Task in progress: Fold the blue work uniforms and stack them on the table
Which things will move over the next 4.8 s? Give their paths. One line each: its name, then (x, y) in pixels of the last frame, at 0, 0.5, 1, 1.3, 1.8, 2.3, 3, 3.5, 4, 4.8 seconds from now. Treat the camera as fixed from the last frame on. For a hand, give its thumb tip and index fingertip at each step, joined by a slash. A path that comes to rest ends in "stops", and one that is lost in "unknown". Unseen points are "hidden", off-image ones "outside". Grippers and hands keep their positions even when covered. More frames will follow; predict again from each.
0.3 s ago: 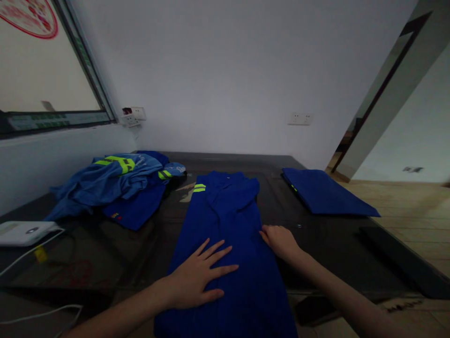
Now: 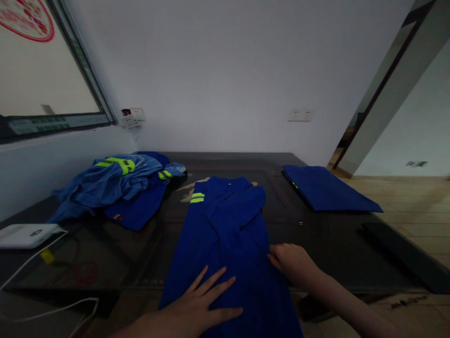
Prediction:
blue work shirt with reflective stripes: (228, 263) (226, 256) (226, 253) (226, 254) (225, 255) (225, 258) (225, 261) (224, 266) stops
left hand: outside/(246, 310) (226, 194)/(222, 198) (218, 177)/(215, 178) (201, 190)/(194, 188) (207, 193)/(203, 200) (198, 184)/(201, 187) (202, 219)/(205, 207) (209, 233)/(222, 224) (209, 238)/(220, 229) (213, 248)/(219, 243)
right hand: (270, 255)/(274, 262) (263, 201)/(258, 192) (253, 180)/(255, 179) (235, 175)/(237, 175) (255, 179)/(252, 179) (248, 181)/(244, 179) (244, 184)/(240, 182) (226, 238)/(223, 241) (234, 237)/(227, 238) (228, 235)/(221, 234)

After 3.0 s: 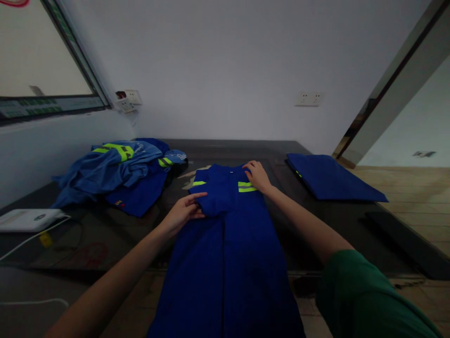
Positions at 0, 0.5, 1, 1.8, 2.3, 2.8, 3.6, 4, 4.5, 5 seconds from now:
left hand: (203, 206)/(207, 195) (211, 219)/(223, 211) (211, 224)/(222, 216) (215, 234)/(221, 229) (224, 245)/(223, 238) (216, 233)/(224, 226) (221, 242)/(221, 229) (220, 234)/(226, 228) (233, 221)/(228, 225) (231, 223)/(225, 229)
right hand: (247, 172)/(243, 170) (228, 225)/(225, 227) (236, 224)/(229, 225) (230, 221)/(222, 221) (225, 222)/(222, 222) (229, 215)/(226, 215) (225, 221)/(228, 220) (225, 221)/(226, 221) (241, 206)/(237, 196) (233, 217)/(228, 215)

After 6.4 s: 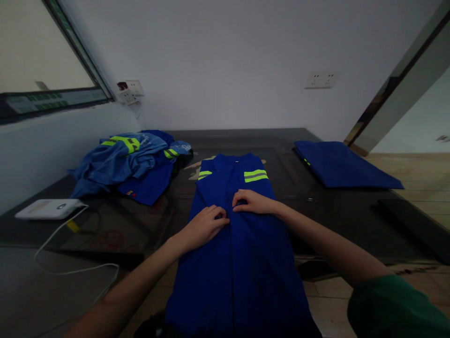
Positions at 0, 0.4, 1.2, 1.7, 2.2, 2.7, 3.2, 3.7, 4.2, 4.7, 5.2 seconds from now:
left hand: (222, 224)/(231, 224) (229, 227)/(235, 216) (231, 226)/(237, 221) (241, 205)/(236, 211) (243, 215)/(237, 206) (240, 214)/(238, 203) (233, 204)/(232, 213) (220, 222)/(225, 219) (222, 227)/(226, 224) (227, 234)/(227, 225) (229, 225)/(236, 220)
right hand: (233, 211)/(233, 210) (233, 212)/(234, 207) (244, 203)/(241, 200) (245, 209)/(238, 194) (244, 201)/(239, 195) (239, 209)/(237, 205) (234, 209)/(234, 209) (231, 214)/(233, 212) (231, 213)/(233, 211) (230, 210)/(225, 204) (231, 210)/(221, 197)

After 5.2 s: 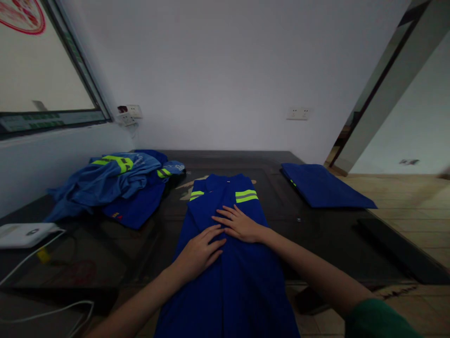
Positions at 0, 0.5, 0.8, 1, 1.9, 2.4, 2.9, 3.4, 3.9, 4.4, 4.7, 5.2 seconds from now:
blue work shirt with reflective stripes: (225, 257) (225, 257) (225, 254) (225, 255) (225, 258) (225, 258) (226, 259) (228, 253) (225, 253) (226, 252) (227, 244) (216, 231)
left hand: (220, 249)/(227, 242) (223, 243)/(226, 243) (228, 233)/(238, 225) (228, 236)/(239, 223) (224, 218)/(228, 207) (201, 194)/(200, 196) (212, 200)/(213, 194) (206, 192)/(207, 184) (216, 189)/(220, 183) (209, 197)/(211, 190) (219, 206)/(220, 196) (209, 192)/(211, 185)
right hand: (223, 232)/(213, 219) (250, 189)/(248, 184) (246, 179)/(246, 178) (245, 182)/(246, 182) (245, 187)/(248, 180) (238, 200)/(244, 191) (231, 198)/(231, 190) (235, 192)/(237, 185) (228, 194)/(226, 186) (226, 195)/(225, 187) (226, 190)/(224, 183) (231, 222)/(224, 209)

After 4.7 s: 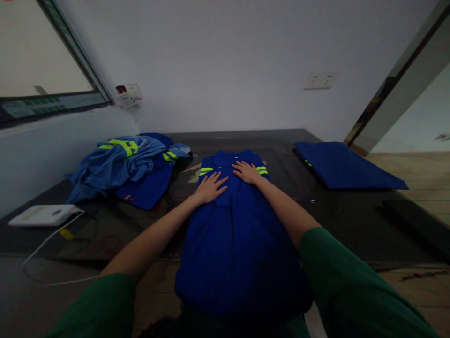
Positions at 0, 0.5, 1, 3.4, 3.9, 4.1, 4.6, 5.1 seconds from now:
blue work shirt with reflective stripes: (236, 225) (226, 213) (228, 211) (249, 303) (240, 243) (236, 222) (235, 216) (233, 217)
left hand: (227, 189)/(228, 179) (217, 175)/(219, 168) (219, 214)/(224, 198) unknown
right hand: (234, 172)/(232, 166) (240, 205)/(233, 192) (252, 222)/(243, 204) unknown

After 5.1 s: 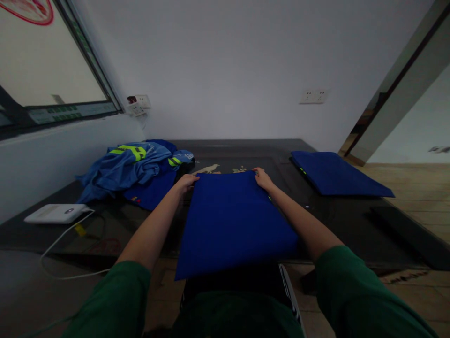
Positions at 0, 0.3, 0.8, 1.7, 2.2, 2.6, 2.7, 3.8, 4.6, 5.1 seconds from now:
blue work shirt with reflective stripes: (232, 220) (230, 207) (231, 211) (237, 211) stops
right hand: (257, 176)/(253, 171) (257, 170)/(254, 166) (256, 173)/(253, 169) (294, 267)/(287, 235) (266, 176)/(262, 177) (255, 175)/(259, 179) (252, 175)/(257, 179) (262, 173)/(265, 177) (249, 178)/(257, 172) (247, 183)/(249, 174)

